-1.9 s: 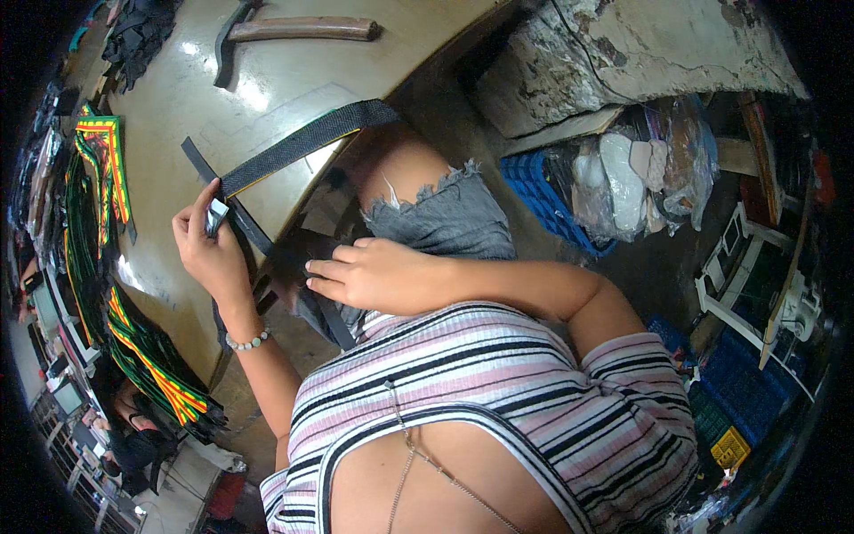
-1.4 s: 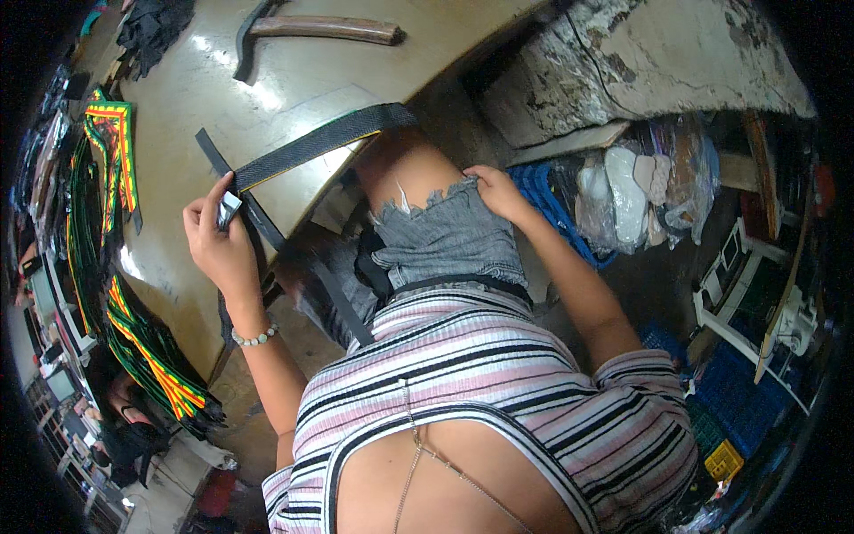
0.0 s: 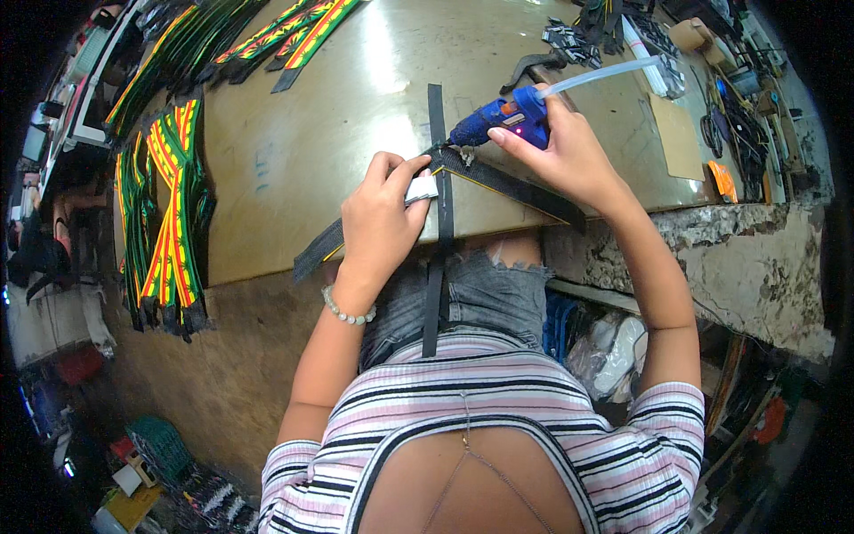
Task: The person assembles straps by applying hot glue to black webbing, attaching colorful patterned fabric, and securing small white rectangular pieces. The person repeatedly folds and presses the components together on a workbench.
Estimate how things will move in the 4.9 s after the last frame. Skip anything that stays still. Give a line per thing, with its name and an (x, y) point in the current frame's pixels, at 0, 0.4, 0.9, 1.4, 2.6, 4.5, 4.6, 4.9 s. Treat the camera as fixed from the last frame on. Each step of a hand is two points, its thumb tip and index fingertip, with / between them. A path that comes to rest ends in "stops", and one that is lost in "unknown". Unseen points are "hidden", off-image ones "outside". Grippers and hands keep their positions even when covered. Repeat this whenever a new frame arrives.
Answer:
blue hot glue gun: (507, 120) (509, 155) (691, 124) (688, 143) stops
bunch of white printed labels: (422, 188) (421, 189) (362, 218) (413, 185) (389, 187) (403, 171) (402, 171) (395, 168)
single black-and-white printed label: hidden hidden hidden hidden (449, 190) (430, 158) stops
left hand: (418, 198)/(423, 162) (417, 198)/(424, 162) (341, 154)/(354, 129) (426, 160)/(419, 116) (409, 182)/(415, 133) (425, 169)/(409, 166) (424, 168)/(407, 165) (426, 164)/(405, 173)
right hand: (497, 136)/(520, 104) (498, 171)/(525, 133) (678, 117)/(684, 129) (455, 193)/(444, 184) (500, 222)/(496, 208) (438, 160)/(445, 162) stops

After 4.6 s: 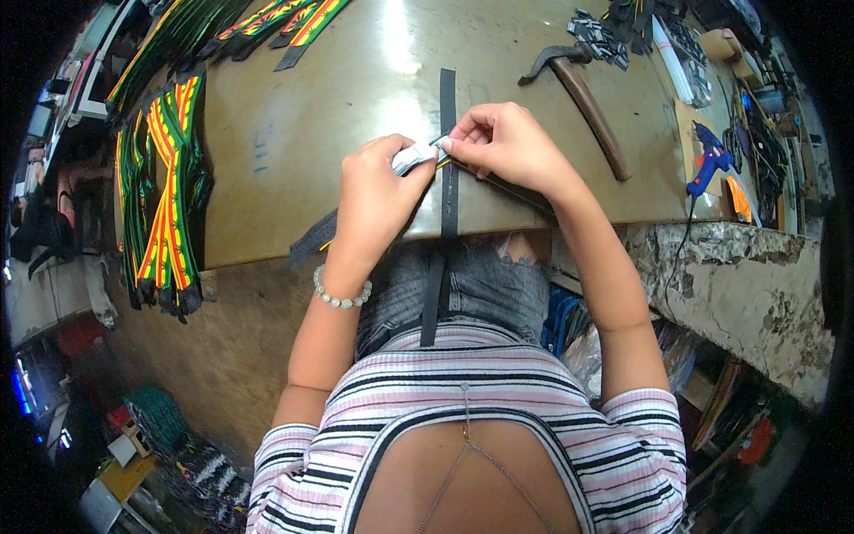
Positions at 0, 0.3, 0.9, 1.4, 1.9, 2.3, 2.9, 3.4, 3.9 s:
wooden-handled hammer: (582, 100) (582, 100) (582, 100) (582, 100) (582, 100) (582, 100) (508, 146) (575, 106) (628, 59)
V-shaped strap with black webbing attached: (450, 155) (449, 153) (457, 149) (455, 151) (455, 145) (458, 149) (451, 151) (455, 151) outside
bunch of white printed labels: (408, 159) (401, 156) (416, 153) (421, 158) (433, 163) (443, 161) (402, 177) (409, 178) (214, 356)
left hand: (432, 157)/(414, 153) (434, 153)/(412, 160) (431, 158)/(423, 146) (432, 162)/(429, 146) (447, 164)/(435, 139) (443, 174)/(449, 134) (407, 182)/(408, 156) (427, 181)/(406, 162) (259, 262)/(267, 232)
right hand: (445, 147)/(456, 151) (450, 150)/(457, 153) (476, 248)/(465, 214) (457, 135)/(450, 122) (451, 129)/(447, 124) (532, 33)/(548, 14) (513, 189)/(528, 196) (568, 145)/(589, 114) outside

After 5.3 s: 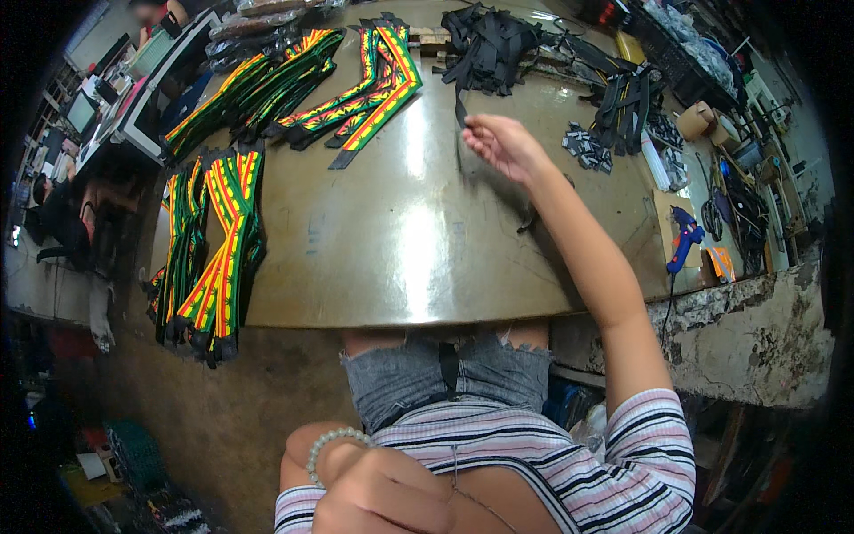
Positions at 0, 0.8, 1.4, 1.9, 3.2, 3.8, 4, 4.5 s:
blue hot glue gun: (686, 236) (686, 236) (686, 236) (689, 233) (501, 182) (697, 228) stops
bunch of white printed labels: hidden (454, 305) (452, 315) (441, 338) (443, 341) (364, 134) (367, 127) (346, 183)
black webbing strip: (462, 112) (458, 238) (453, 217) (453, 226) (454, 219) (455, 240) stops
colorful patterned V-shaped strap: (412, 81) (412, 81) (412, 81) (412, 81) (412, 81) (411, 84) (417, 95) (428, 129)
left hand: outside (471, 303)/(461, 306) (469, 313)/(458, 296) (458, 329)/(456, 315) (458, 331)/(455, 321) (371, 137)/(355, 129) (394, 124)/(378, 123) (397, 160)/(371, 122)
right hand: (469, 117)/(462, 123) (460, 261)/(460, 276) (439, 128)/(447, 121) (684, 244)/(694, 257) (496, 204)/(508, 177) (683, 237)/(691, 256) (599, 189)/(579, 186) (479, 170)/(429, 194)

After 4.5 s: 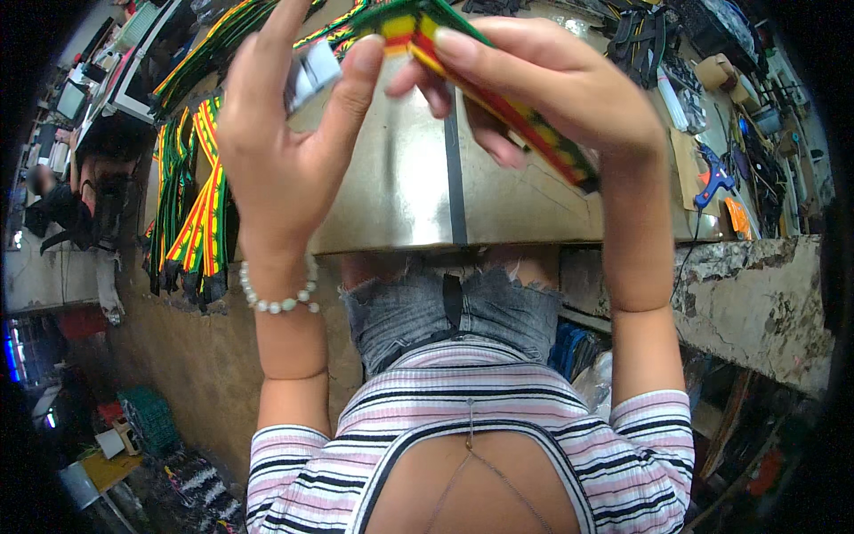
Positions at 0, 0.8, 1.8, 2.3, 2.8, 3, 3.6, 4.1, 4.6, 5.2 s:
blue hot glue gun: (714, 175) (714, 175) (719, 179) (577, 81) (504, 100) (504, 99) (514, 153) (716, 187) stops
bunch of white printed labels: (314, 73) (421, 142) (432, 153) (432, 150) (433, 150) (433, 150) (429, 148) (436, 182) (431, 189) (429, 210)
colorful patterned V-shaped strap: (414, 27) (449, 132) (451, 132) (453, 135) (451, 136) (451, 135) (452, 136) (457, 157) (458, 166) (461, 170)
small folded black tag: hidden hidden hidden hidden hidden hidden hidden hidden (598, 88) (475, 200)
left hand: (370, 43)/(340, 10) (437, 140)/(416, 143) (433, 159)/(436, 138) (433, 157)/(436, 133) (434, 156)/(433, 139) (435, 154)/(433, 138) (433, 153)/(433, 136) (432, 181)/(437, 159) (439, 178)/(436, 171) (468, 203)/(464, 206)
right hand: (463, 42)/(412, 83) (466, 135)/(466, 133) (713, 181)/(735, 205) (583, 105)/(590, 84) (510, 119)/(526, 99) (509, 120)/(528, 95) (527, 172)/(530, 138) (708, 185)/(718, 200) (600, 88)/(601, 88) (494, 225)/(486, 202)

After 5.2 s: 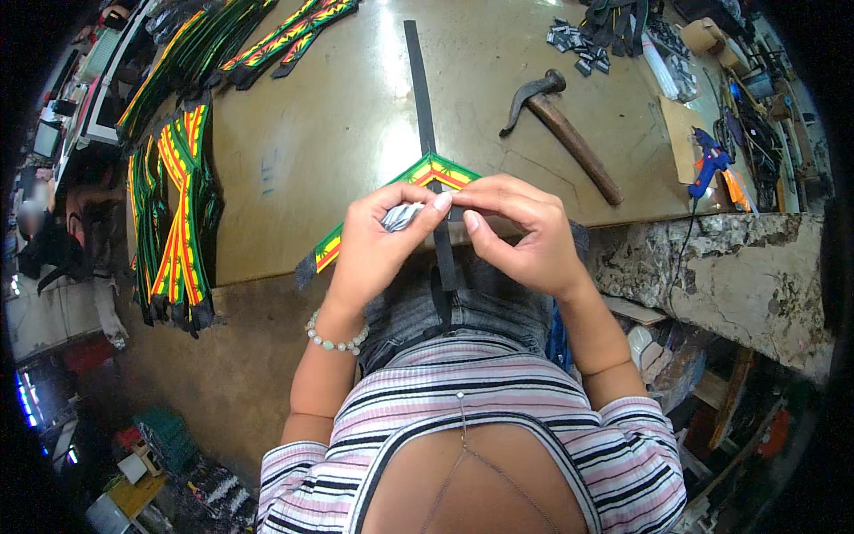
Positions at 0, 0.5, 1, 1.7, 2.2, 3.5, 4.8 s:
wooden-handled hammer: (563, 129) (563, 129) (563, 129) (563, 129) (563, 129) (563, 129) (477, 184)
bunch of white printed labels: (402, 215) (394, 181) (403, 183) (397, 187) (410, 187) (411, 194) (401, 204)
black webbing strip: (427, 142) (427, 142) (427, 142) (435, 201) (436, 164) (431, 147) (426, 138)
colorful patterned V-shaped strap: (431, 167) (432, 166) (432, 165) (436, 167) (450, 176) (432, 173) (414, 176)
small folded black tag: (450, 199) (423, 174) (424, 165) (425, 169) (425, 172) hidden (421, 167)
left hand: (442, 203)/(439, 205) (417, 172)/(393, 184) (425, 169)/(395, 179) (417, 175)/(405, 161) (424, 183)/(417, 164) (410, 195)/(420, 163) (407, 191)/(402, 177)
right hand: (472, 224)/(461, 200) (488, 177)/(481, 170) (479, 185)/(474, 176) (464, 262)/(445, 243) (434, 143)/(436, 140) (467, 208)/(437, 174) (487, 214)/(509, 215)

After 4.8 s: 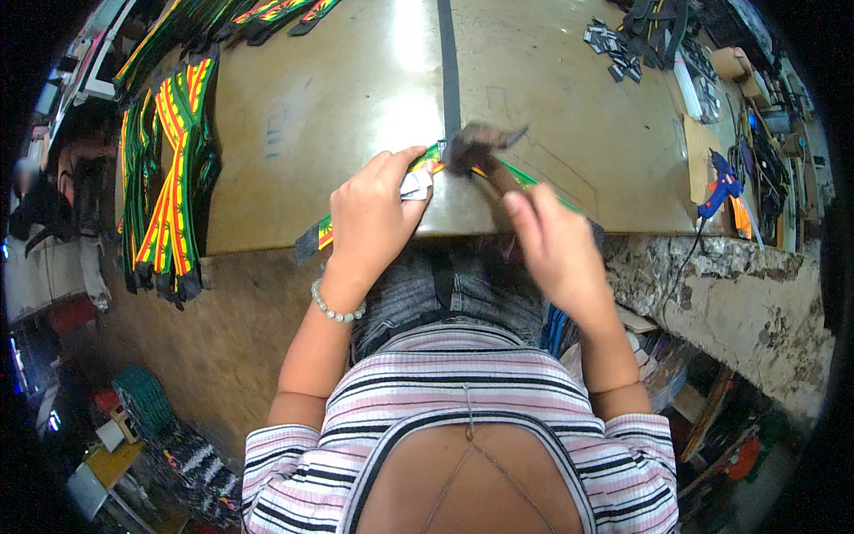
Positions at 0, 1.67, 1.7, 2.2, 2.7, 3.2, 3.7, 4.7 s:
blue hot glue gun: (722, 183) (722, 183) (722, 183) (722, 183) (722, 183) (730, 175) (556, 111) (725, 169)
wooden-handled hammer: (499, 174) (610, 114) stops
bunch of white printed labels: (416, 184) (451, 145) (454, 147) (458, 152) (460, 156) (447, 183) (450, 181) (411, 164)
black webbing strip: (451, 117) (479, 167) (482, 169) (479, 171) (479, 175) (480, 166) stops
colorful patterned V-shaped strap: (435, 156) (476, 144) (477, 146) (480, 142) (482, 144) (477, 142) (479, 142) (488, 143)
left hand: (424, 171)/(420, 155) (453, 155)/(455, 129) (455, 155)/(459, 129) (455, 153)/(469, 119) (454, 161)/(470, 135) (454, 170)/(451, 153) (451, 171)/(455, 148) (450, 155)/(458, 130)
right hand: (507, 206)/(526, 209) (489, 162)/(481, 142) (491, 166)/(483, 146) (494, 180)/(486, 161) (502, 251)/(495, 227) (728, 161)/(729, 169) (550, 126)/(565, 88) (727, 157)/(723, 177)

